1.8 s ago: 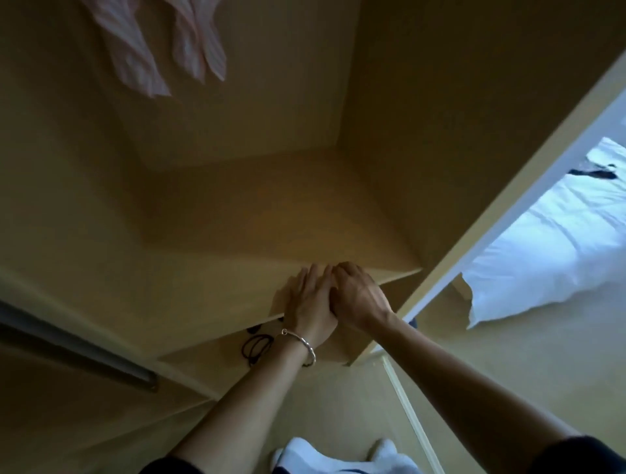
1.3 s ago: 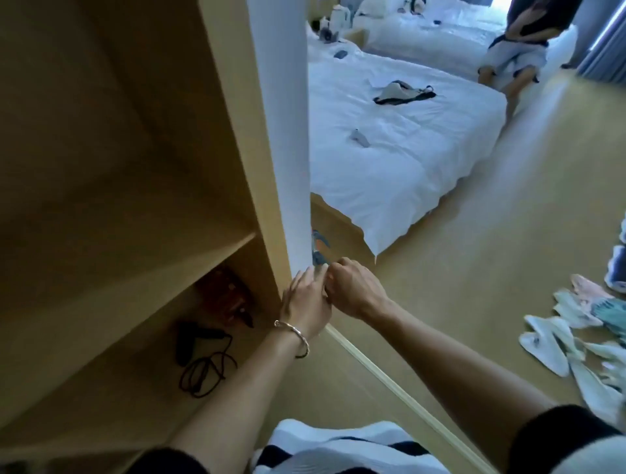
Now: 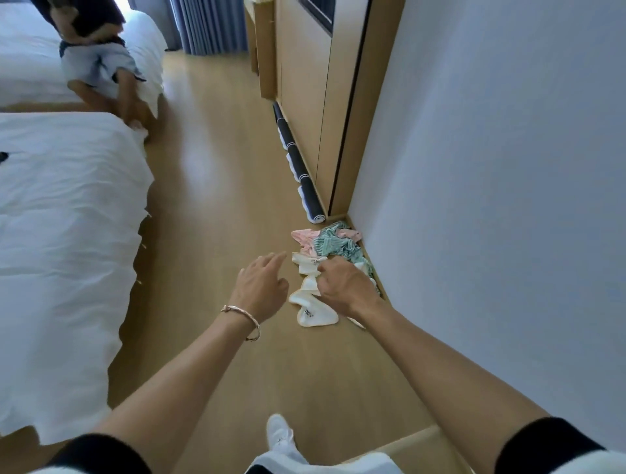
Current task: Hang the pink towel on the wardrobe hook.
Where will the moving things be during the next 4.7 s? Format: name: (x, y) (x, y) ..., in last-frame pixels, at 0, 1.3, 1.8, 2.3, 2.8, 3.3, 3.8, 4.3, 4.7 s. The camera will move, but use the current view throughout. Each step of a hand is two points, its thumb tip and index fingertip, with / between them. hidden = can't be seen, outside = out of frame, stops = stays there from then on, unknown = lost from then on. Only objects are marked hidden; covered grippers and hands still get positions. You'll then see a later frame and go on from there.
pink and white striped towel: (307, 246) (307, 246) (307, 246) (307, 246) (307, 246) (321, 226) (353, 171) (329, 162) (277, 219)
left hand: (279, 277)/(283, 249) (318, 174)/(321, 168) (315, 196)/(320, 191) (301, 246)/(304, 244) (298, 255)/(300, 254) (318, 226)/(316, 221) (349, 171)/(350, 165) (322, 141)/(323, 146) (271, 177)/(270, 184)
right hand: (324, 275)/(321, 271) (346, 175)/(344, 180) (331, 203)/(330, 206) (316, 247)/(315, 249) (314, 258)/(314, 259) (322, 215)/(324, 220) (357, 146)/(351, 153) (326, 127)/(337, 141) (273, 181)/(272, 184)

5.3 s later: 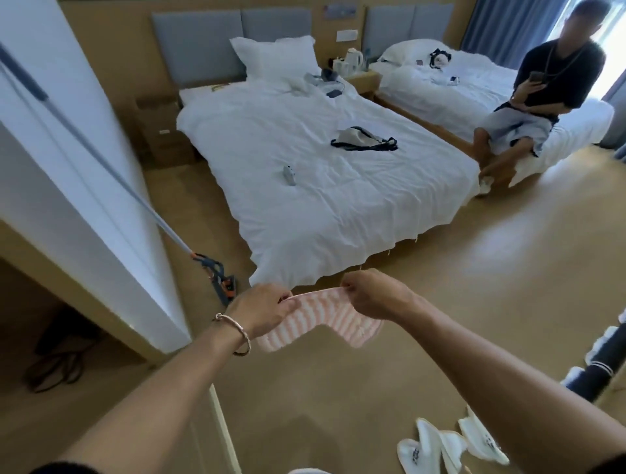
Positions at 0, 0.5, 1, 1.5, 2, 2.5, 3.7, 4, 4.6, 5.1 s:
pink and white striped towel: (321, 315) (289, 309) (245, 275) (170, 307) outside outside outside outside outside outside
left hand: (299, 295)/(286, 313) (259, 272)/(249, 288) (207, 252)/(203, 276) (117, 287)/(105, 315) outside outside outside outside outside outside
right hand: (351, 284)/(342, 290) (305, 254)/(301, 263) (244, 252)/(255, 245) (150, 268)/(168, 271) outside outside outside outside outside outside

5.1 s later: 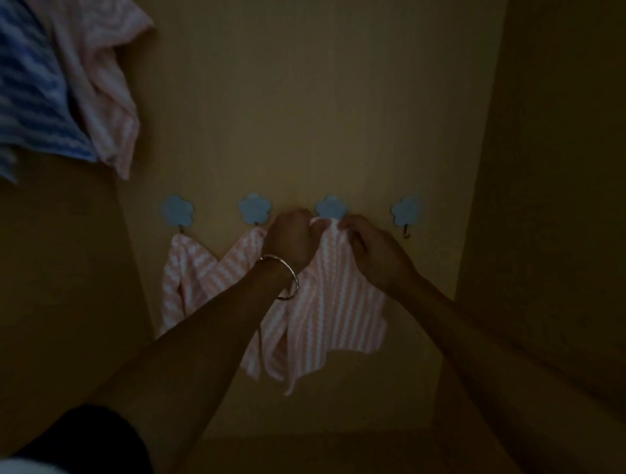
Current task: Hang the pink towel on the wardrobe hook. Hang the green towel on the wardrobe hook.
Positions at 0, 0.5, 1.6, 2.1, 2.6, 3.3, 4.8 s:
pink and white striped towel: (333, 298) (334, 309) (345, 329) hidden hidden hidden hidden
left hand: (326, 213)/(311, 227) (319, 247)/(313, 252) outside unknown
right hand: (352, 232)/(339, 227) (337, 273)/(328, 242) outside unknown

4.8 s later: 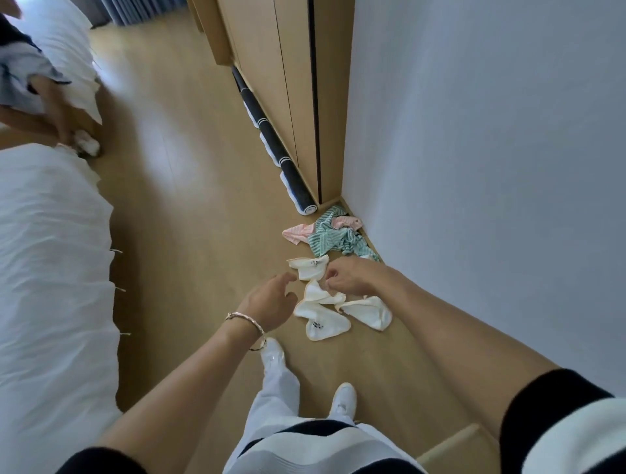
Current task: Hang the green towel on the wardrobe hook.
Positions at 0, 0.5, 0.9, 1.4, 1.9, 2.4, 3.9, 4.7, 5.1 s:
pink and white striped towel: (300, 233) (300, 233) (300, 233) (300, 233) (300, 233) (300, 233) (301, 173) (331, 116) (334, 162)
left hand: (291, 290)/(295, 273) (293, 199)/(299, 189) (273, 179)/(280, 174) (295, 228)/(299, 227) (298, 243)/(299, 241) (295, 248)/(296, 245) (293, 166)/(298, 167) (311, 70)/(319, 80) (338, 101)/(352, 105)
right hand: (331, 280)/(327, 284) (338, 190)/(337, 198) (299, 181)/(297, 189) (307, 231)/(305, 235) (307, 244)/(306, 243) (307, 235)/(308, 229) (298, 155)/(303, 156) (364, 69)/(363, 76) (337, 84)/(351, 105)

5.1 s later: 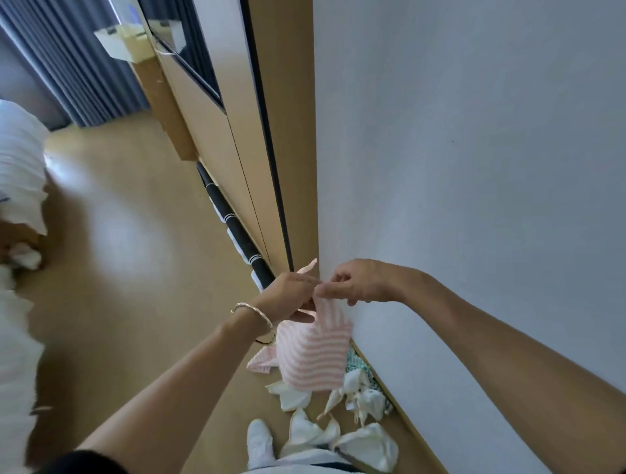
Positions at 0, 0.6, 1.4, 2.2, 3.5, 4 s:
pink and white striped towel: (315, 347) outside hidden hidden hidden hidden
left hand: (314, 290)/(330, 290) (258, 445)/(261, 468) unknown
right hand: (311, 289)/(330, 297) (253, 434)/(258, 431) unknown

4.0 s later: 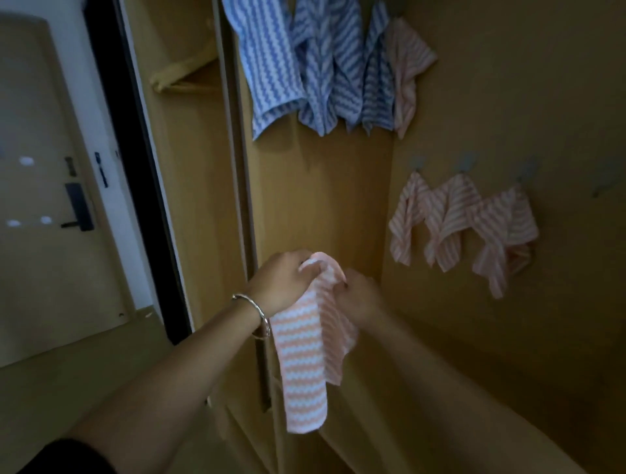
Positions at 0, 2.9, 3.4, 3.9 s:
pink and white striped towel: (311, 337) (554, 246) stops
left hand: (324, 261)/(308, 277) (504, 311)/(503, 311) (455, 359)/(463, 359) (443, 361)/(441, 372)
right hand: (336, 280)/(334, 278) (504, 313)/(498, 313) (454, 356)/(450, 357) (446, 372)/(442, 375)

